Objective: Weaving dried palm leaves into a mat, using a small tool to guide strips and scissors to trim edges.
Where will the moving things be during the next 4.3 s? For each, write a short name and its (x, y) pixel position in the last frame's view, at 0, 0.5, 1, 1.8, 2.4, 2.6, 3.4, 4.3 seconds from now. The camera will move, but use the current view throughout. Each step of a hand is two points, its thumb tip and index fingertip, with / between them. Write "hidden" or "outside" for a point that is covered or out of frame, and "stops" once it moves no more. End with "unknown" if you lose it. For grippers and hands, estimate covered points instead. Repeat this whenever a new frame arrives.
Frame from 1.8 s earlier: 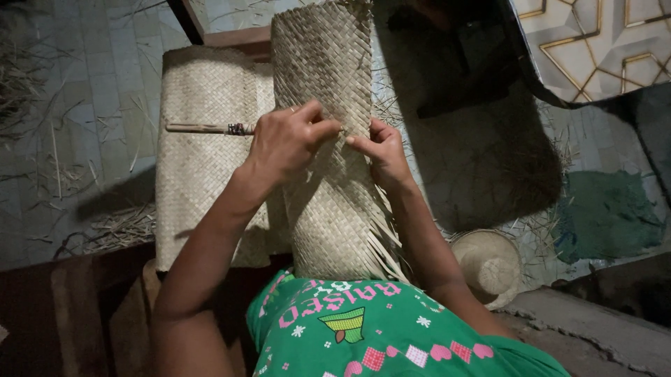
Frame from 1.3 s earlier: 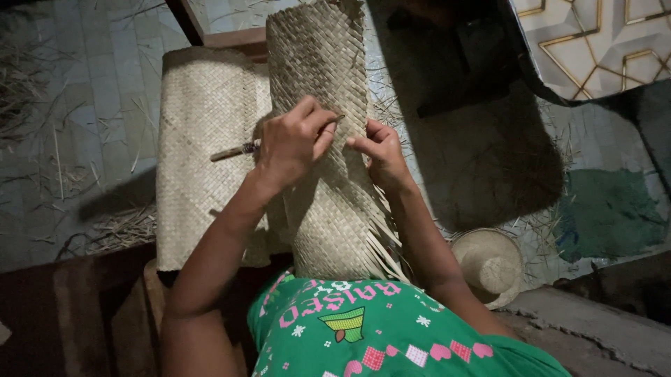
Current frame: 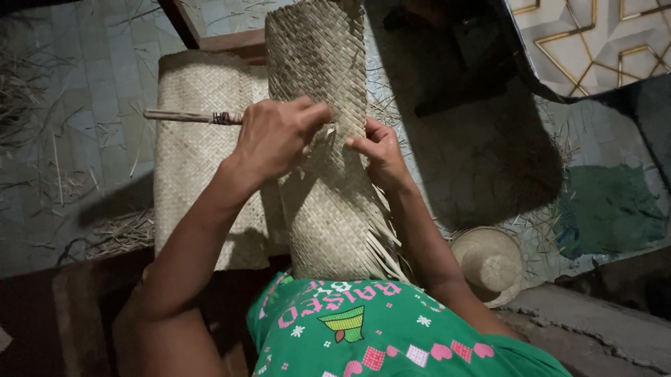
wooden-handled weaving tool with metal tip: (236, 119) (237, 118) (249, 130) (231, 105) (238, 74) (241, 78) (250, 69) (254, 73)
left hand: (322, 124)/(321, 124) (327, 128)/(318, 131) (334, 132)/(329, 125) (327, 112)/(315, 111) (313, 118)/(320, 113) (316, 116)/(323, 114) (327, 123)/(315, 126) (323, 126)/(331, 130)

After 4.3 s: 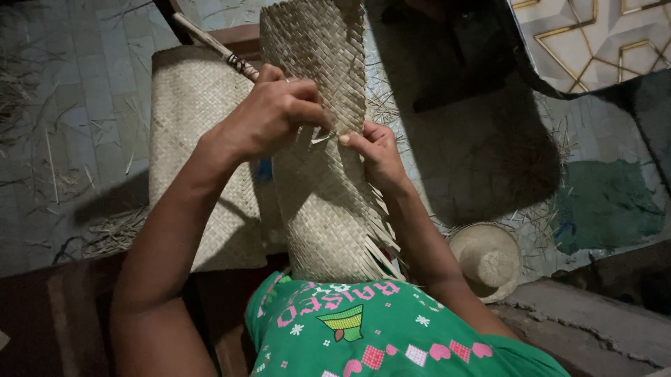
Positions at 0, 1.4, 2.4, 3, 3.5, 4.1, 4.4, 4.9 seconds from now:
wooden-handled weaving tool with metal tip: (251, 72) (252, 71) (226, 122) (239, 127) (232, 131) (236, 101) (235, 97) (231, 108)
left hand: (321, 126)/(330, 130) (324, 136)/(324, 135) (314, 118)/(310, 117) (324, 126)/(317, 123) (328, 127)/(319, 123) (332, 122)/(316, 133) (327, 122)/(319, 132) (327, 125)/(320, 128)
right hand: (342, 139)/(343, 138) (336, 144)/(335, 138) (334, 142)/(339, 134) (334, 141)/(338, 132) (339, 137)/(345, 132) (338, 134)/(343, 132) (330, 148)/(347, 143) (330, 143)/(339, 134)

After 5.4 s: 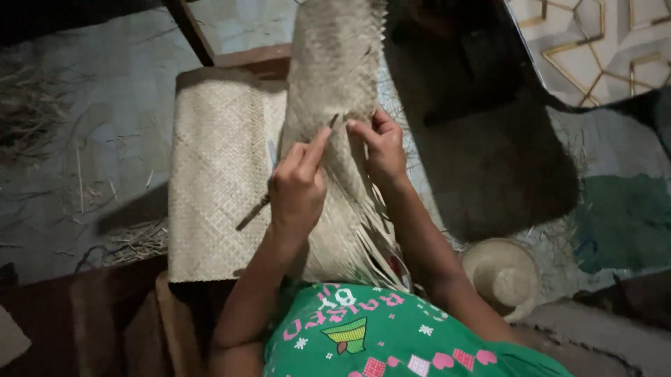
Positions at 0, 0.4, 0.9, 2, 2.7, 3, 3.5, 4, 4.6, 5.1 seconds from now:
woven palm leaf mat with fringed edge: (335, 141) (309, 135) (292, 156) (294, 163) (292, 169) (287, 174) (284, 176) (295, 170) stops
wooden-handled weaving tool with metal tip: (268, 197) (290, 207) (238, 264) (236, 276) (250, 275) (247, 276) (247, 279) (244, 277) (239, 278) (238, 277)
left hand: (315, 155)/(327, 131) (312, 188)/(319, 165) (276, 219)/(280, 208) (275, 213)/(261, 204) (276, 230)/(277, 221) (271, 228)/(272, 222) (276, 226)/(274, 218) (274, 228)/(275, 222) (271, 224)/(272, 219) (270, 224)/(271, 219)
right hand: (345, 123)/(350, 116) (320, 140)/(331, 133) (292, 187)/(300, 194) (305, 182)/(313, 193) (299, 190)/(299, 196) (290, 196)/(291, 212) (288, 195)/(291, 215) (301, 196)/(302, 206) (299, 194)/(299, 203) (297, 195)/(296, 202)

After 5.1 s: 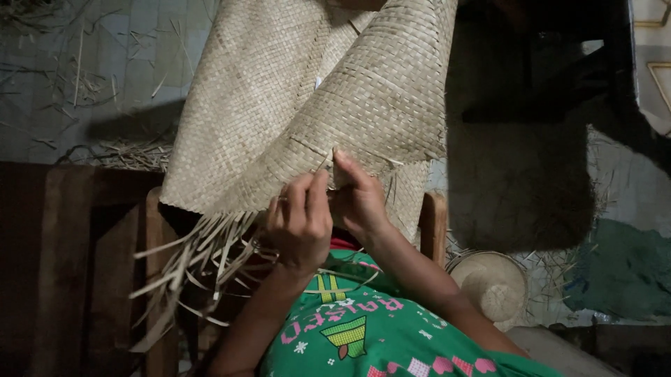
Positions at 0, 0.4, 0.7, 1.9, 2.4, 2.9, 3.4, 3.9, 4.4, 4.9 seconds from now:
woven palm leaf mat with fringed edge: (344, 128) (343, 126) (344, 127) (351, 122) (366, 115) (381, 120) (380, 126) stops
wooden-handled weaving tool with metal tip: (273, 225) (277, 218) (269, 227) (283, 119) (320, 121) (339, 121) (340, 118) (337, 121) (332, 127) (325, 144)
left hand: (323, 176)/(324, 171) (317, 177)/(320, 169) (322, 174)/(323, 169) (317, 124)/(318, 117) (345, 153)/(355, 151) (351, 157)/(356, 154) (348, 158)/(356, 158) (344, 157)/(348, 158) stops
right hand: (342, 154)/(338, 161) (341, 154)/(339, 164) (342, 157)/(339, 161) (345, 158)/(343, 160) (345, 160)/(347, 153) (340, 177)/(347, 168) (334, 176)/(347, 169) (334, 177)/(347, 169) (333, 173)/(346, 168) (329, 172)/(342, 173)

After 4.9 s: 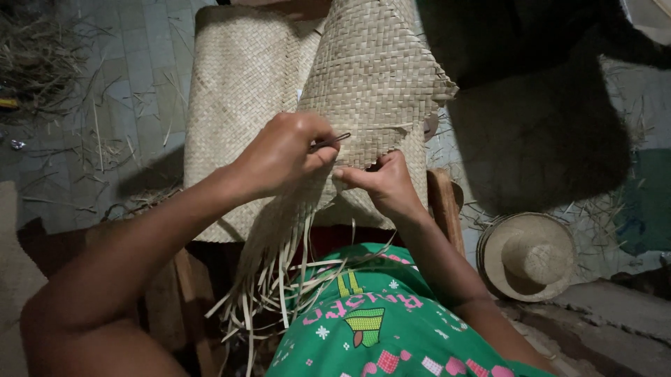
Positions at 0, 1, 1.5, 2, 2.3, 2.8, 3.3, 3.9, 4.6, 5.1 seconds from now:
wooden-handled weaving tool with metal tip: (311, 147) (254, 163) (304, 145) (251, 140) (259, 127) (263, 130) (258, 134) (252, 143) (231, 116) (280, 60)
left hand: (335, 156)/(334, 156) (333, 153)/(327, 151) (332, 150)/(335, 146) (333, 157)/(335, 147) (330, 157)/(337, 154) (316, 148)/(327, 148) (330, 162)/(336, 163) (327, 156)/(341, 154) (352, 143)/(321, 122) (344, 151)/(337, 140)
right hand: (320, 171)/(334, 169) (313, 165)/(340, 179) (323, 168)/(362, 185) (330, 170)/(360, 178) (336, 174)/(359, 180) (334, 167)/(364, 186) (333, 169)/(369, 175) (331, 171)/(351, 173) (339, 167)/(380, 179) (353, 170)/(387, 165)

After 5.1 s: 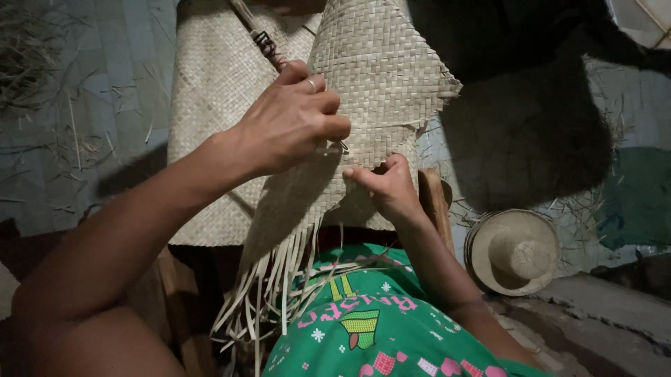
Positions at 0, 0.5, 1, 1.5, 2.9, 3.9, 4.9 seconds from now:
wooden-handled weaving tool with metal tip: (275, 57) (274, 64) (269, 68) (302, 68) (281, 57) (291, 64) (286, 122)
left hand: (340, 149)/(333, 138) (334, 140)/(330, 139) (331, 143)/(330, 139) (343, 140)/(337, 147) (338, 154)/(330, 142) (339, 147)/(334, 143) (351, 152)/(345, 147)
right hand: (349, 168)/(382, 163) (347, 169)/(379, 163) (346, 169)/(370, 172) (337, 176)/(370, 192) (341, 167)/(371, 184) (349, 168)/(382, 172) (357, 177)/(355, 176)

